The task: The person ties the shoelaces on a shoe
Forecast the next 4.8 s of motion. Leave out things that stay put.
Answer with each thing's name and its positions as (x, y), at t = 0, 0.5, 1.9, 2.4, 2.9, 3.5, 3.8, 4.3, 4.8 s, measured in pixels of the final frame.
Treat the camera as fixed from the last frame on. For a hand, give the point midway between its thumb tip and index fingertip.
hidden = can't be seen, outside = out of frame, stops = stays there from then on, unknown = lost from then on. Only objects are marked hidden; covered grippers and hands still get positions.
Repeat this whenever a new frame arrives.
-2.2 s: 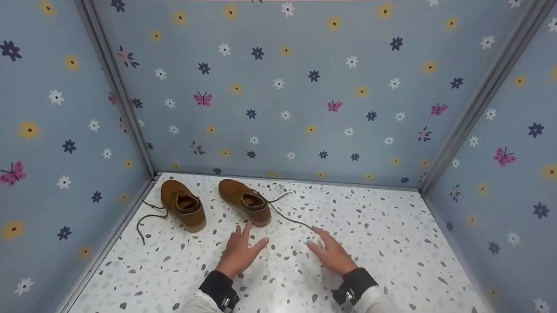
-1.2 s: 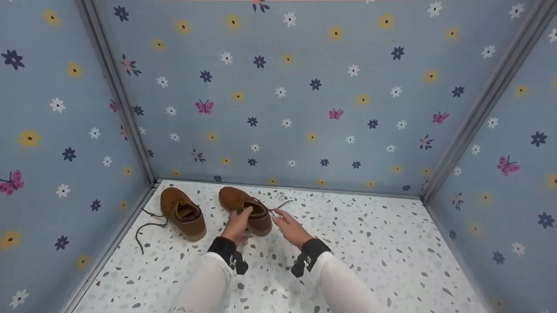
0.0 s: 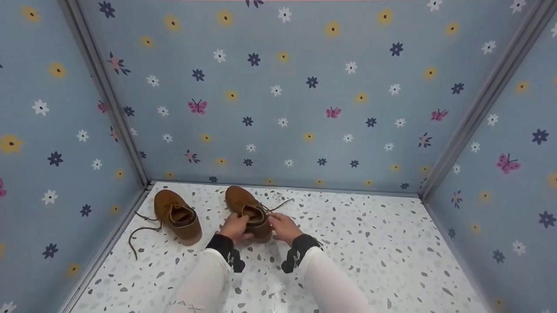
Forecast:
brown suede lace-up shoe: (249, 212) (263, 221) (300, 260) stops
left hand: (238, 211) (251, 221) (287, 259) (288, 257) (291, 239) (296, 239) (295, 236) (288, 228) (285, 227)
right hand: (262, 211) (272, 222) (303, 260) (308, 258) (310, 249) (306, 246) (306, 246) (307, 250) (313, 244)

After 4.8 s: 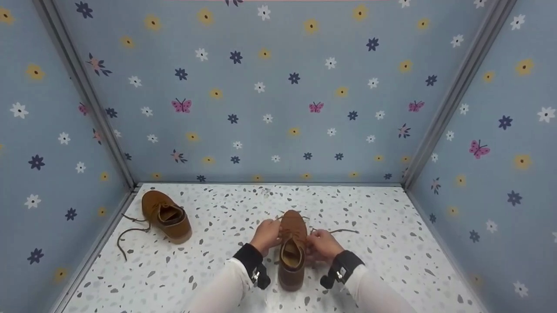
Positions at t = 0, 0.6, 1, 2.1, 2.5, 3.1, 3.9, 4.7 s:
left hand: (274, 220) (273, 223) (273, 225) (256, 216) (258, 217) (274, 208) (281, 219) (286, 215)
right hand: (301, 235) (305, 231) (306, 231) (313, 218) (317, 215) (322, 210) (323, 207) (315, 200)

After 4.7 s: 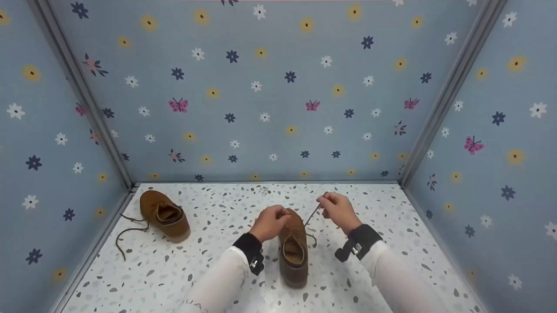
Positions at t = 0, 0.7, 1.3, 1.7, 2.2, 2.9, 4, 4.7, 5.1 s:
left hand: (284, 213) (296, 216) (297, 223) (295, 221) (293, 219) stops
right hand: (313, 197) (308, 195) (294, 190) (303, 195) (313, 217) (303, 239) (317, 234) (317, 229) (315, 220)

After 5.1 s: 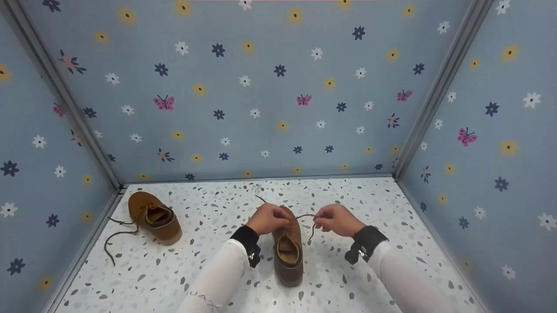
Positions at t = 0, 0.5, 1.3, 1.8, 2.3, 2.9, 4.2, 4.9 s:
right hand: (309, 218) (302, 211) (292, 229) (289, 234) (304, 223) (291, 222) (303, 202) (305, 191)

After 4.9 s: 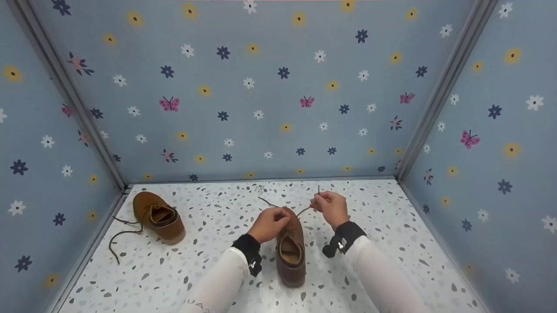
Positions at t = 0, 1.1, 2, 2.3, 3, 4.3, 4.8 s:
left hand: (283, 214) (283, 217) (275, 203) (271, 200) (266, 203) (265, 208) (262, 209)
right hand: (308, 192) (299, 202) (299, 200) (297, 197) (301, 196) (309, 201) (310, 203)

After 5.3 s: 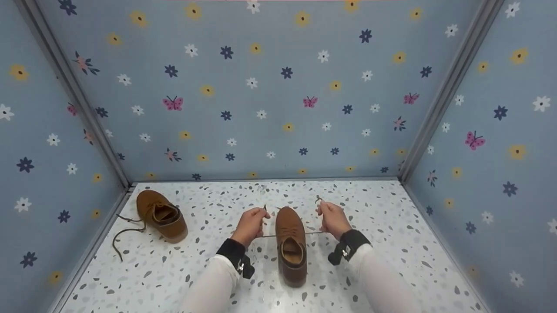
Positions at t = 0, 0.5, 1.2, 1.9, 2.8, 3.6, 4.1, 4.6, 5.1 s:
left hand: (262, 210) (260, 210) (259, 214) (259, 214) (261, 237) stops
right hand: (313, 203) (315, 204) (317, 208) (313, 212) (312, 219) (321, 220) (316, 215) (306, 204) (282, 202)

